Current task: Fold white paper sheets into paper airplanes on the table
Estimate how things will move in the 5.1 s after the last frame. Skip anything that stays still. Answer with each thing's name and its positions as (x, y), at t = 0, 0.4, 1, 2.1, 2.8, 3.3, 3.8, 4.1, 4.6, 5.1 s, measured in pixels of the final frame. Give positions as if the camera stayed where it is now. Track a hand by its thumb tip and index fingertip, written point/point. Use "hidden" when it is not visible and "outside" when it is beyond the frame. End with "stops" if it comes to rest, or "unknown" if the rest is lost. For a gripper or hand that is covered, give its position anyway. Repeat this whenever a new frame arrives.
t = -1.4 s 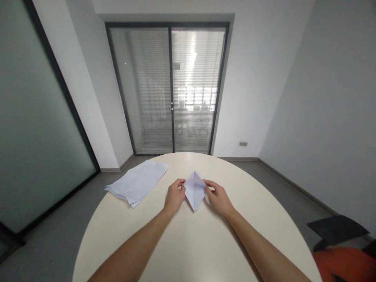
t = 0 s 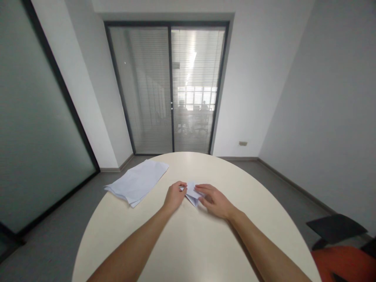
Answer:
folded white paper: (193, 193) (195, 192) (196, 191) (201, 205) (201, 202) (197, 196) stops
left hand: (186, 188)/(188, 186) (187, 191)/(192, 187) (193, 197)/(196, 195) (200, 211)/(202, 203) (201, 208)/(203, 199) (195, 201)/(197, 192) (195, 202)/(194, 189) (195, 202)/(196, 190) (196, 204)/(199, 195) (197, 203)/(198, 195)
right hand: (201, 199)/(194, 189) (199, 209)/(192, 195) (200, 199)/(195, 194) (203, 197)/(198, 189) (204, 195)/(199, 188) (202, 196)/(196, 188) stops

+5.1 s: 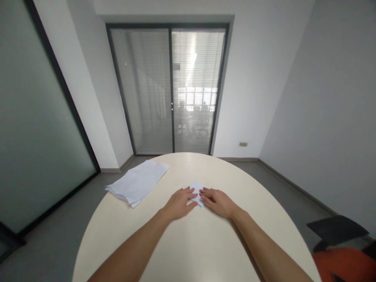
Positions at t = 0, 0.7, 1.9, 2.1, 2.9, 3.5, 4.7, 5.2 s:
folded white paper: (197, 196) (198, 196) (199, 196) (198, 197) (197, 196) (197, 197) (197, 191) (199, 188)
left hand: (197, 203)/(199, 195) (194, 194)/(195, 196) (188, 193)/(191, 187) (188, 193)/(191, 187) (187, 194)/(193, 188) (184, 195)/(193, 192) (188, 195)/(192, 190) (189, 190)/(191, 190)
right hand: (202, 198)/(196, 196) (203, 197)/(199, 197) (207, 191)/(204, 187) (207, 192)/(204, 186) (205, 193)/(201, 185) (207, 191)/(203, 190) (208, 192)/(203, 191) (209, 190)/(207, 189)

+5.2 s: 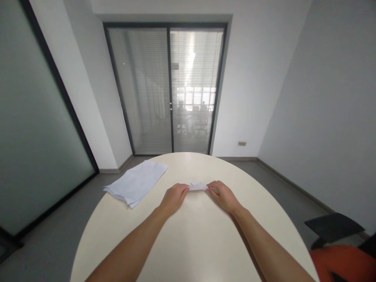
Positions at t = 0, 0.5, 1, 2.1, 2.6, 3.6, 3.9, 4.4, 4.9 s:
folded white paper: (197, 187) (196, 184) (197, 193) stops
left hand: (188, 189)/(190, 190) (188, 187)/(188, 183) (188, 193)/(188, 183) (200, 207)/(201, 202) (200, 206)/(200, 198) (198, 204)/(200, 198) (198, 206)/(200, 199) (197, 206)/(200, 197) (192, 202)/(190, 179)
right hand: (208, 189)/(206, 188) (209, 182)/(208, 181) (202, 192)/(207, 197) (203, 198)/(199, 200) (207, 195)/(203, 198) (210, 192)/(209, 196) (208, 192)/(206, 187) (208, 192)/(204, 189) (208, 192)/(206, 192)

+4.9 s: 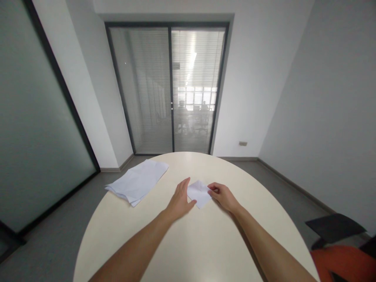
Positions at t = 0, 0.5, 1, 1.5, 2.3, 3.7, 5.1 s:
left hand: (193, 201)/(191, 179) (192, 200)/(195, 193) (192, 202)/(198, 200) (198, 205)/(200, 193) (196, 200)/(199, 197) (196, 194)/(199, 191) (195, 191)/(196, 191)
right hand: (209, 191)/(207, 191) (211, 195)/(206, 194) (213, 203)/(203, 198) (205, 199)/(200, 197) (208, 192)/(208, 193) (200, 193)/(200, 194) (205, 190)/(202, 190)

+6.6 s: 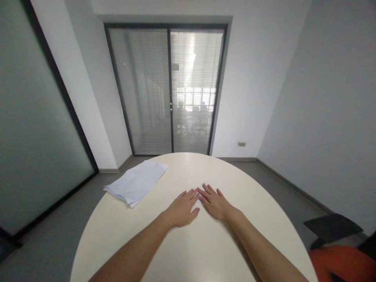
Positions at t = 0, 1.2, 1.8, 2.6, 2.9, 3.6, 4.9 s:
folded white paper: (199, 200) (200, 197) (200, 201) (196, 194) (194, 196) (194, 196) (196, 191)
left hand: (199, 211)/(201, 195) (195, 204)/(203, 205) (196, 201)/(197, 198) (188, 191)/(192, 186) (185, 191)/(187, 189) (190, 196)/(190, 190) (192, 189)/(195, 188)

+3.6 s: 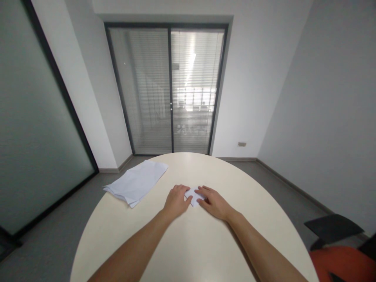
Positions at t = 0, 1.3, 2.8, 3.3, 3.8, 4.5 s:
left hand: (191, 196)/(191, 191) (193, 190)/(195, 189) (194, 204)/(196, 191) (195, 203)/(195, 191) (194, 203)/(194, 190) (192, 201)/(190, 190)
right hand: (199, 200)/(194, 192) (200, 190)/(196, 189) (196, 207)/(193, 190) (199, 205)/(196, 207) (197, 202)/(190, 194) (198, 201)/(196, 187)

